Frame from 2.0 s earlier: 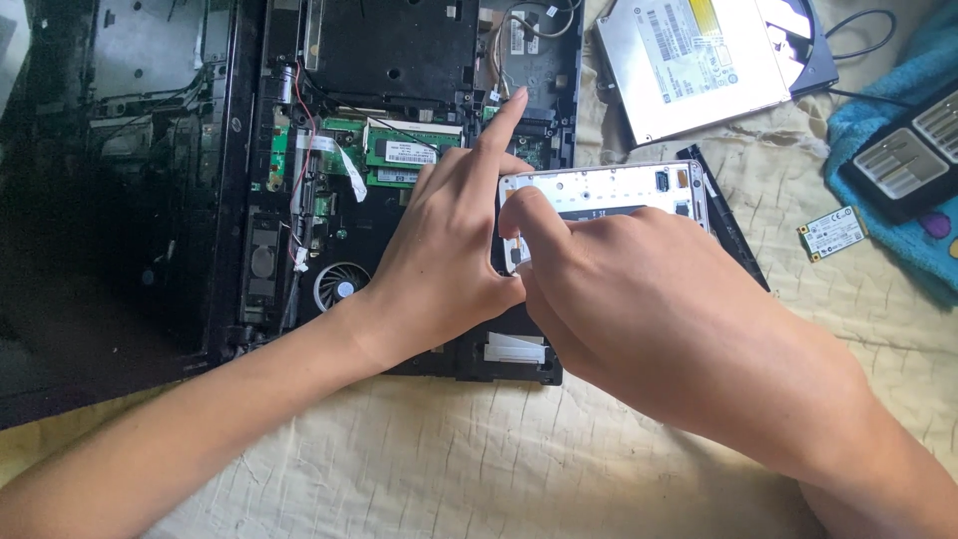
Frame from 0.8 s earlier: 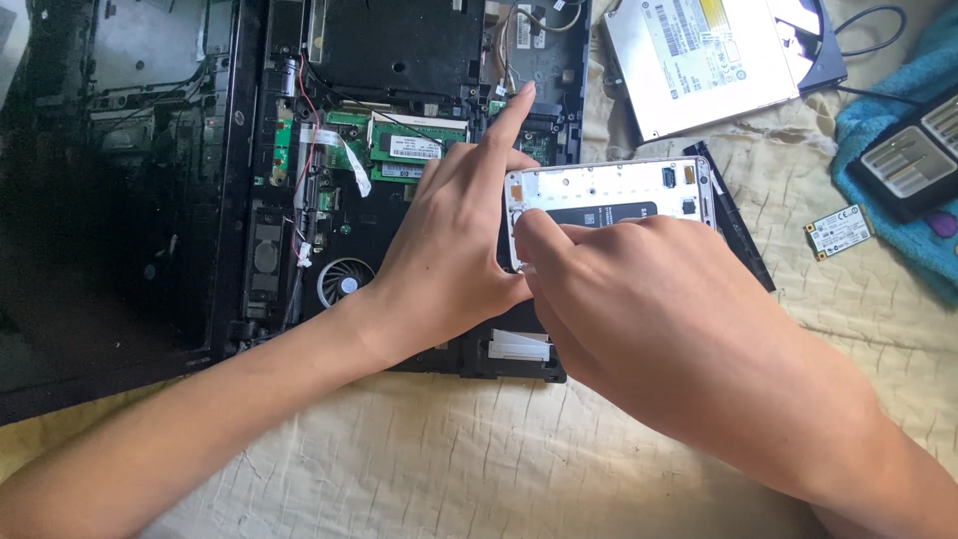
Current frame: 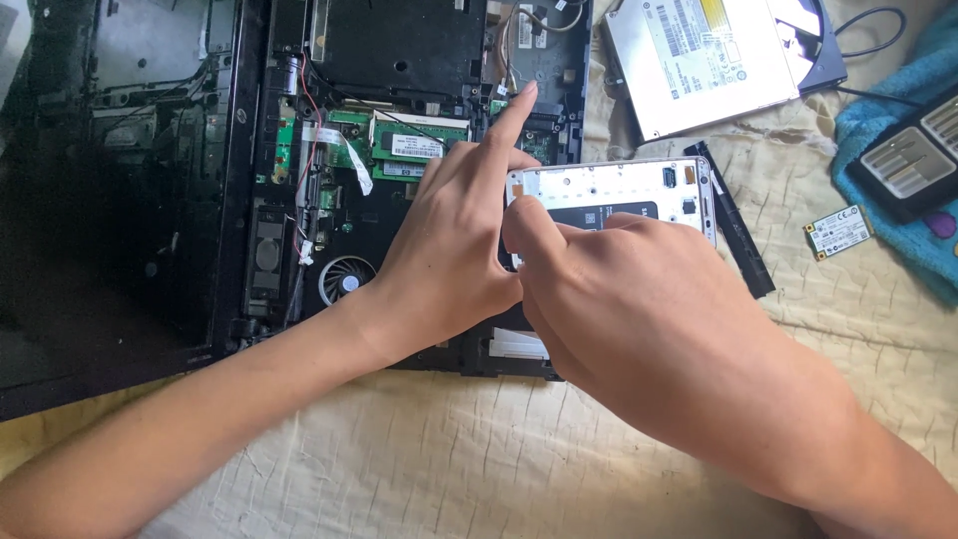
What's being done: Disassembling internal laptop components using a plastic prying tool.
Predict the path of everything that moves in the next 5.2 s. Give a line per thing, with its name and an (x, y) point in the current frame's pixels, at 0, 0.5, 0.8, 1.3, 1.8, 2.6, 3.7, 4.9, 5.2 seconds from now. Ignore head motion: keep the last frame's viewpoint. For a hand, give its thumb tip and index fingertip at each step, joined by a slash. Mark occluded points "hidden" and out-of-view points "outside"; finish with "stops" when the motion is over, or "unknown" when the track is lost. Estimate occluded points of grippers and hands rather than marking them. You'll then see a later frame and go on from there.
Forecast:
left hand: (536, 247)/(529, 92) (548, 247)/(530, 94) (556, 255)/(529, 93) (551, 236)/(527, 93) (545, 235)/(530, 94) (547, 236)/(530, 94) (553, 242)/(528, 94) (556, 250)/(529, 92) (561, 254)/(528, 94)
right hand: (541, 283)/(543, 244) (541, 285)/(541, 252) (537, 278)/(540, 253) (559, 302)/(538, 261) (552, 300)/(534, 245) (546, 296)/(532, 237) (535, 276)/(536, 244) stops

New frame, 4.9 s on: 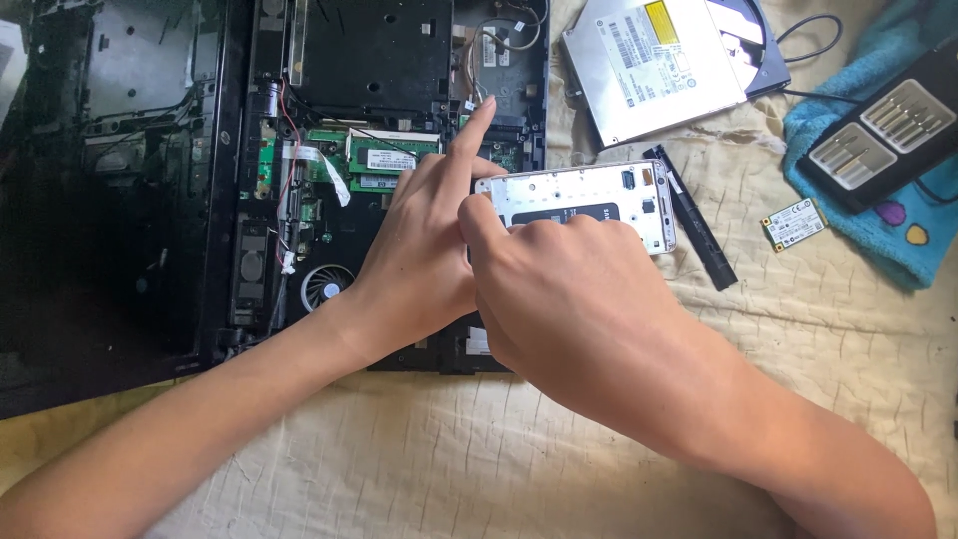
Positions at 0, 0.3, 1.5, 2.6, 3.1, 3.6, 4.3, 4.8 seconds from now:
opened silver Samsung smartphone: (575, 211) (573, 206) (575, 204) (574, 207) (573, 209) (573, 210) (588, 184) (585, 188)
right hand: (503, 278)/(501, 245) (500, 272)/(504, 245) (495, 268)/(500, 240) (504, 276)/(502, 252) (506, 279)/(499, 247) (506, 278)/(500, 251) (517, 263)/(498, 237) (511, 264)/(503, 241)

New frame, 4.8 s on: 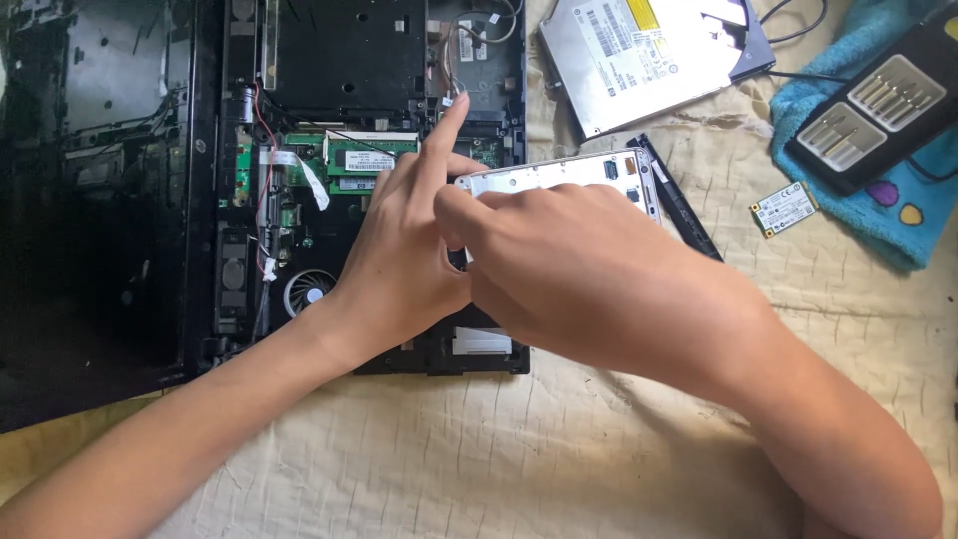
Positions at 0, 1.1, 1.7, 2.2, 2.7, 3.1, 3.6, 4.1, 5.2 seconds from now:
opened silver Samsung smartphone: (563, 178) (559, 180) (556, 180) (556, 180) (557, 179) (556, 179) (556, 181) (556, 180) (559, 213)
left hand: (503, 255)/(463, 104) (502, 255)/(461, 104) (507, 255)/(461, 103) (506, 257)/(461, 104) (504, 255)/(463, 104) (504, 252)/(463, 104) (507, 256)/(461, 105) (503, 252)/(464, 104) (522, 275)/(490, 113)
right hand: (487, 259)/(478, 236) (492, 264)/(496, 243) (484, 260)/(484, 242) (487, 263)/(487, 244) (487, 261)/(486, 244) (488, 262)/(485, 237) (485, 264)/(482, 238) (487, 261)/(484, 237) (781, 116)/(767, 90)

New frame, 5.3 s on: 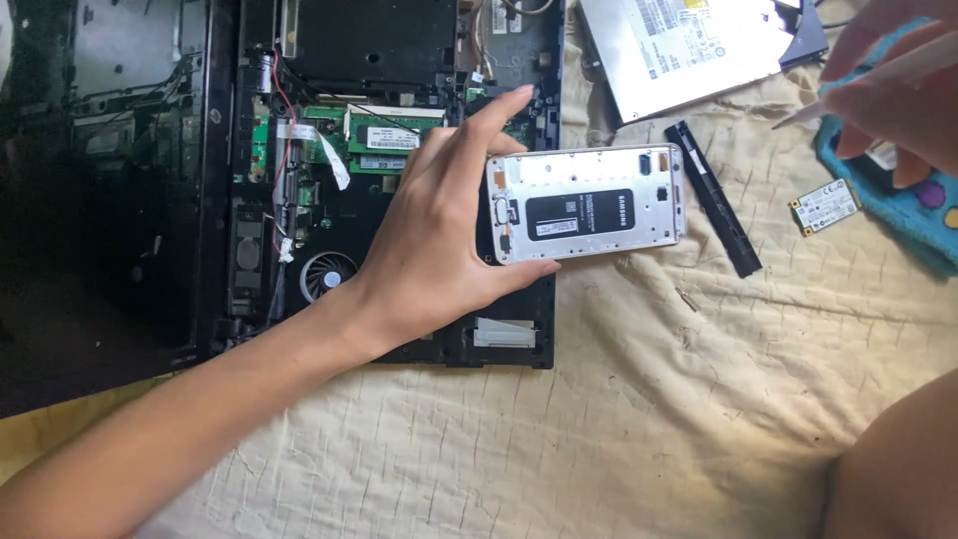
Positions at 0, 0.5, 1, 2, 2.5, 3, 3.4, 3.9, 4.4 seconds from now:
opened silver Samsung smartphone: (585, 204) (596, 206) (608, 212) (575, 243) (610, 251) (608, 269) (607, 268) (572, 267) (572, 267)
white metal-tipped prying tool: (879, 79) (842, 121) (834, 121) (763, 134) (726, 141) (693, 147) (708, 138) (689, 119) (616, 186)
left hand: (541, 265)/(521, 96) (550, 264)/(525, 98) (578, 260)/(528, 121) (456, 155)/(474, 140) (539, 247)/(533, 182) (579, 309)/(555, 189) (577, 348)/(577, 186) (566, 274)/(555, 163) (539, 235)/(529, 195)
right hand: (825, 103)/(809, 75) (805, 145)/(795, 116) (795, 146)/(789, 115) (746, 157)/(741, 145) (728, 157)/(713, 171) (738, 154)/(709, 143) (733, 138)/(725, 131) (687, 134)/(681, 116) (605, 201)/(597, 185)

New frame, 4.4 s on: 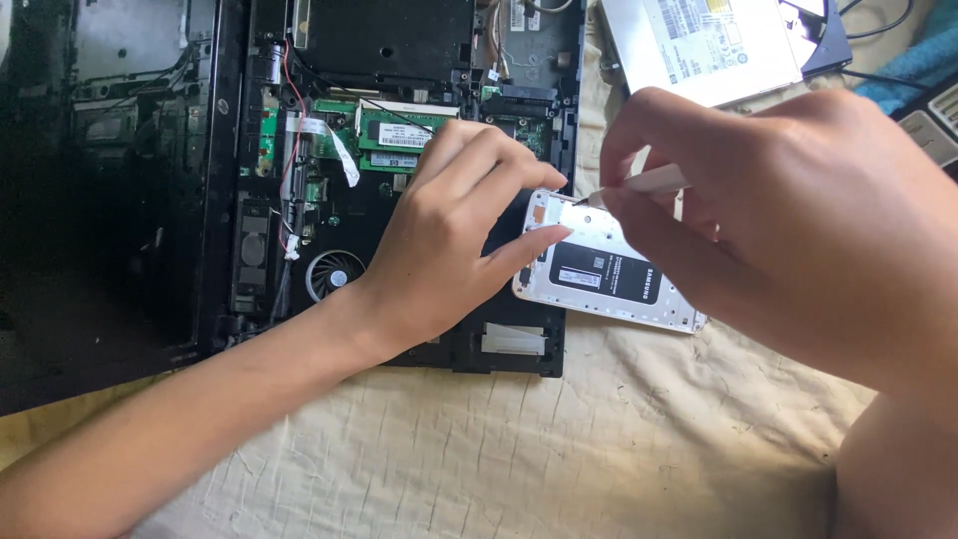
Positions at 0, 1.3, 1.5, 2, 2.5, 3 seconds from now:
white metal-tipped prying tool: (653, 181) (606, 203) (613, 198) (622, 194) (581, 181) (575, 171)
left hand: (566, 229)/(558, 188) (559, 227)/(549, 224) (553, 222)/(548, 221) (535, 204)/(541, 188) (515, 155)/(498, 149) (505, 145)/(483, 123)
right hand: (640, 196)/(632, 180) (598, 218)/(606, 196) (616, 213)/(612, 192) (618, 206)/(608, 186) (573, 210)/(609, 219) (567, 191)/(592, 204)

